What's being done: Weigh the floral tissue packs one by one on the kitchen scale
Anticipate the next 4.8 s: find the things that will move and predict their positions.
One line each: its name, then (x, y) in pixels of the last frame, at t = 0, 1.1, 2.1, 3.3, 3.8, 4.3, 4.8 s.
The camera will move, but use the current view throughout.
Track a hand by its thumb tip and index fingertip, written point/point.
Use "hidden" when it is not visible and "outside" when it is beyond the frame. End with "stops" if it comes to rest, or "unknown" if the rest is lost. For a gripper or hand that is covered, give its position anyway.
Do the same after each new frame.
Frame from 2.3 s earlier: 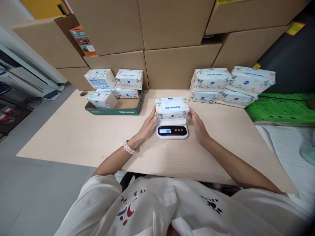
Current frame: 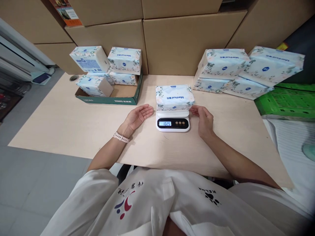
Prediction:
floral tissue pack: (174, 98) (174, 98) (262, 38) (287, 40) stops
floral tissue pack: (125, 60) (125, 60) (125, 60) (125, 60) (150, 64) (174, 95) (175, 94)
left hand: (145, 107)/(148, 106) (145, 106)/(149, 106) (225, 84)/(228, 55) unknown
right hand: (199, 105)/(191, 108) (203, 105)/(194, 106) (288, 63)/(298, 34) (147, 44)/(142, 57) (173, 61)/(163, 58) (201, 102)/(195, 94) (205, 101)/(194, 100)

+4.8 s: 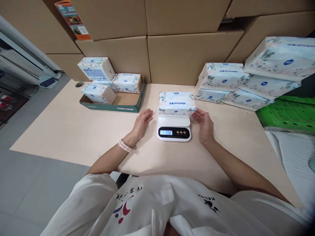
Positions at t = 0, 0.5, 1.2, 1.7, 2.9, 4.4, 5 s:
floral tissue pack: (177, 104) (177, 104) (177, 104) (177, 104) (177, 104) (234, 55) (238, 55)
left hand: (149, 113)/(151, 110) (151, 114)/(152, 111) (151, 114)/(152, 112) (151, 114)/(152, 112) (150, 114)/(152, 112) (217, 65)/(218, 59) (85, 74)/(80, 69)
right hand: (206, 112)/(195, 109) (207, 111)/(192, 111) (206, 111)/(192, 112) (206, 111)/(192, 113) (204, 112)/(192, 111) (226, 68)/(239, 54) (168, 85)/(166, 76)

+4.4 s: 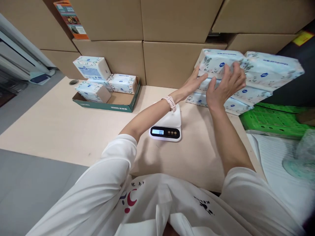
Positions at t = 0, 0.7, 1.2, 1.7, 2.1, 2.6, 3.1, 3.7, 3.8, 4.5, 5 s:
floral tissue pack: (93, 91) (93, 91) (106, 93) (106, 86) (140, 79) (168, 109) stops
left hand: (206, 71)/(207, 67) (81, 71)/(76, 66) (92, 83)/(95, 89) (83, 71)/(97, 79) (123, 75)/(128, 90) (155, 104)/(155, 106) (146, 104)/(146, 105) (146, 107)/(147, 107) stops
right hand: (213, 75)/(224, 64) (160, 87)/(159, 78) (125, 97)/(122, 93) (117, 95)/(123, 102) (164, 76)/(167, 84) (187, 105)/(184, 113) (205, 99)/(194, 111) (204, 99)/(192, 111) stops

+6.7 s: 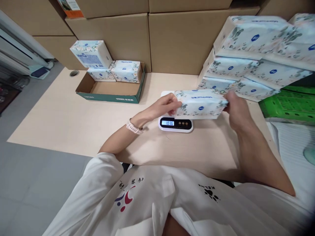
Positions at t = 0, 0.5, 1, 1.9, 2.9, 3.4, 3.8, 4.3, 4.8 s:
floral tissue pack: (200, 104) (258, 104) (258, 109) (252, 104) stops
floral tissue pack: (127, 71) (127, 71) (127, 71) (127, 71) (127, 71) (124, 80) (118, 69) (176, 90) (178, 98)
left hand: (183, 102)/(175, 106) (239, 108)/(225, 97) (240, 114)/(238, 106) (225, 106)/(227, 96) (128, 67)/(124, 68) (112, 77)/(111, 88) unknown
right hand: (226, 88)/(220, 102) (273, 102)/(287, 108) (276, 114)/(282, 121) (237, 121)/(239, 122) (185, 103)/(182, 106) (129, 68)/(136, 75) (127, 65)/(133, 76) (200, 86)/(196, 94) (208, 102)/(198, 106)

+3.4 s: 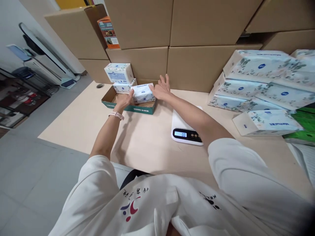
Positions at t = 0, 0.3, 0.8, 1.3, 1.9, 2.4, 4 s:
floral tissue pack: (143, 93) (140, 84) (192, 104) (192, 111) stops
right hand: (149, 84)/(153, 89) (148, 81)/(151, 90) (214, 102)/(209, 108) (221, 117)/(210, 120) (221, 117)/(209, 120) (221, 116)/(209, 120) (231, 113)/(211, 118)

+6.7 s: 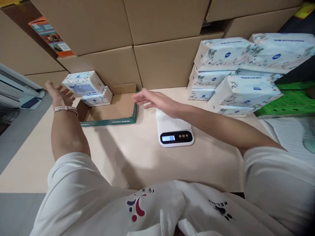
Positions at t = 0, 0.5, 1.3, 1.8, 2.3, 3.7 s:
floral tissue pack: (84, 83) (104, 79) (156, 69) (175, 110) stops

